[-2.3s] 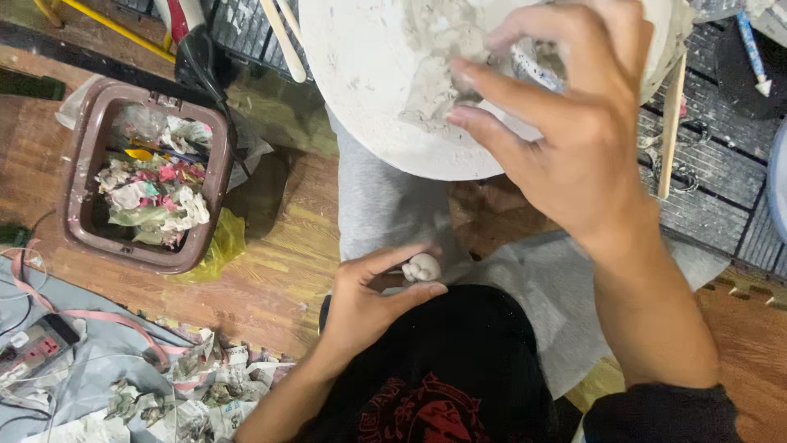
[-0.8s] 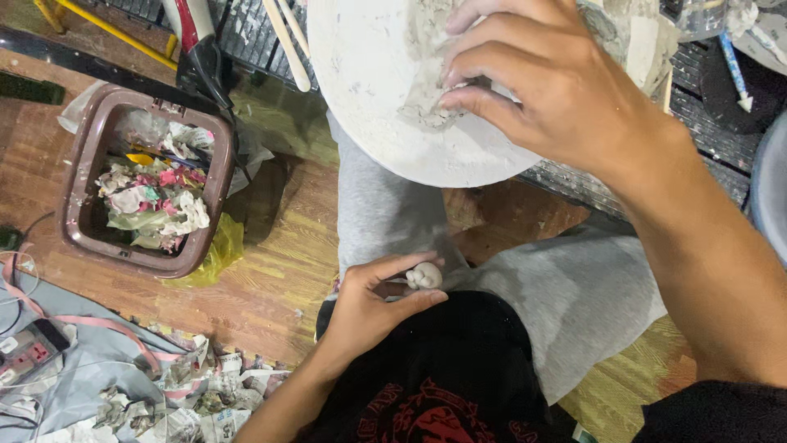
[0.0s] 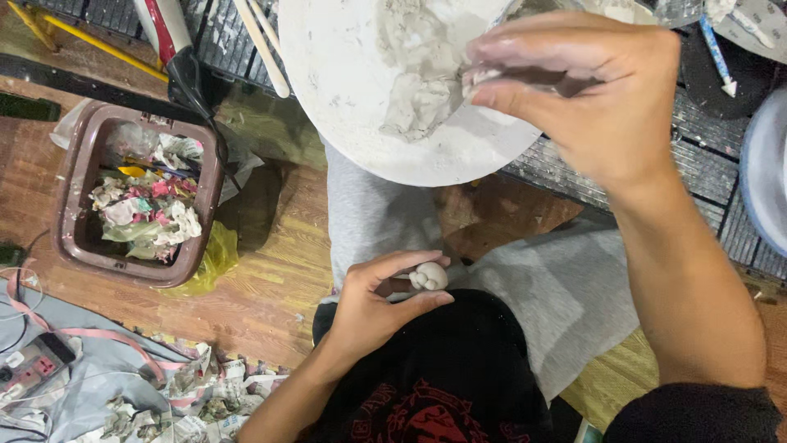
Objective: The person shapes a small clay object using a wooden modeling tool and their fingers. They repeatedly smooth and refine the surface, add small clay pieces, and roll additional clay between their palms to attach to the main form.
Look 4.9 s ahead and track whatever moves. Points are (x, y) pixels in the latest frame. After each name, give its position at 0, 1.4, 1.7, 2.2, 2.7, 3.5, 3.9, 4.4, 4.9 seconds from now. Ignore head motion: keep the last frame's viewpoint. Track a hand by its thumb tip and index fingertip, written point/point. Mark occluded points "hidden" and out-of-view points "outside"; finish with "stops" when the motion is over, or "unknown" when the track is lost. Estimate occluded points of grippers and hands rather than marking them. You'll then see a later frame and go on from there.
small rounded clay figurine: (429, 277) (431, 272) (427, 269) (430, 284) (458, 275) (475, 283) (473, 286) (474, 286) (469, 282)
tiny clay piece: (480, 76) hidden hidden (528, 231) (546, 265) (542, 290) (545, 293) (549, 298) (553, 302)
left hand: (444, 298)/(443, 253) (448, 294)/(446, 252) (443, 293)/(442, 250) (450, 304)/(438, 256) (464, 300)/(465, 250) (448, 271)/(474, 257) (453, 276)/(472, 263) (451, 268)/(472, 267) (447, 264)/(471, 254)
right hand: (481, 84)/(488, 55) (438, 85)/(434, 66) (477, 87)/(431, 67) (543, 241)/(547, 223) (547, 267)/(548, 249) (542, 291)/(548, 280) (553, 298)/(557, 291) (549, 301)/(560, 291) (543, 314)/(560, 299)

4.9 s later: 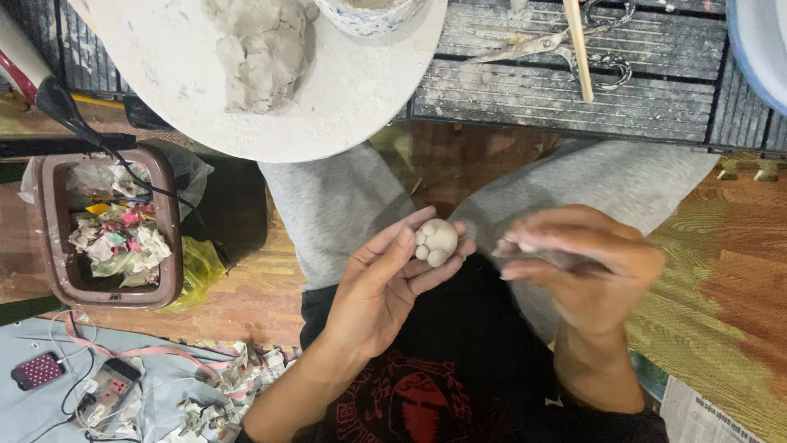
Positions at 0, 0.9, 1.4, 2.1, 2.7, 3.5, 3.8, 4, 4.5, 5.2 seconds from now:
small rounded clay figurine: (435, 241) (449, 273) (462, 318) (465, 341) (467, 348) (462, 347) (441, 337) (444, 340) (464, 359) (473, 324)
tiny clay piece: (523, 245) (501, 300) (485, 338) (482, 359) (484, 365) (478, 352) (462, 346) (462, 354) (484, 374) hidden
left hand: (403, 229)/(436, 210) (451, 311)/(451, 253) (461, 360)/(465, 306) (451, 373)/(461, 336) (453, 388)/(456, 349) (461, 369)/(438, 368) (445, 379)/(415, 345) (446, 385)/(424, 347) (458, 407)/(445, 364) (463, 342)/(465, 316)
right hand: (515, 260)/(528, 239) (476, 302)/(487, 285) (476, 358)/(499, 344) (484, 377)/(498, 368) (490, 399)/(520, 354) (482, 363)/(484, 339) (483, 380)/(477, 338) (459, 377)/(474, 357) (460, 384)/(497, 372) (471, 355)/(489, 361)

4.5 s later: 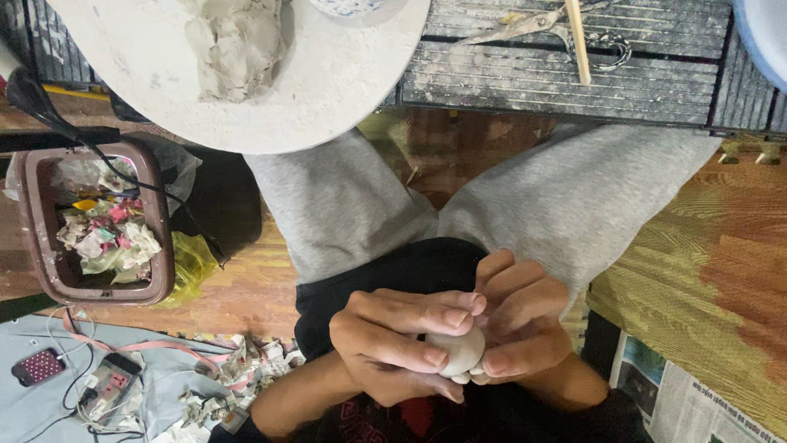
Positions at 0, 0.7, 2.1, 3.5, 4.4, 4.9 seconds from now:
small rounded clay figurine: (459, 352) (467, 317) (445, 260) (450, 260) (383, 234) (350, 222)
tiny clay piece: (478, 367) hidden (457, 278) (494, 291) (473, 204) (431, 191)
left hand: (454, 400)/(439, 357) (457, 335)/(458, 310) (417, 260)/(443, 230) (417, 260)/(447, 231) (358, 215)/(390, 191) (414, 243)/(387, 178)
right hand: (454, 378)/(492, 365) (465, 348)/(484, 354) (434, 296)/(460, 271) (495, 297)/(498, 272) (484, 208)/(477, 194) (441, 199)/(436, 182)

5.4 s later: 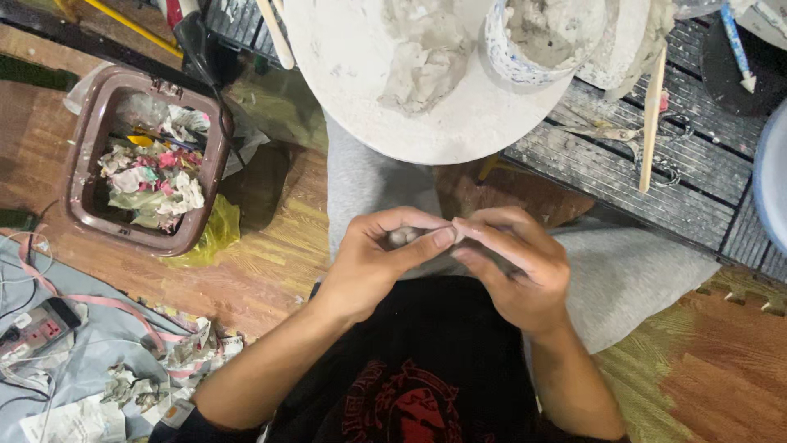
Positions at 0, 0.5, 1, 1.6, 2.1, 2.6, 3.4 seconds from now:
small rounded clay figurine: (403, 236) (408, 235) (393, 231) (402, 240) (423, 245) (443, 245) (443, 255)
tiny clay piece: (456, 233) (448, 235) (418, 205) (419, 206) (467, 237) (513, 266) (542, 303)
left hand: (444, 242)/(451, 231) (438, 235)/(446, 235) (399, 204)/(415, 208) (402, 204)/(417, 213) (412, 204)/(452, 221) (434, 243)/(460, 216) (438, 288)/(459, 225)
right hand: (458, 246)/(465, 224) (454, 241)/(463, 225) (472, 77)/(455, 45) (441, 205)/(451, 129) (461, 227)/(473, 207) (514, 272)/(529, 256) (538, 320)/(546, 301)

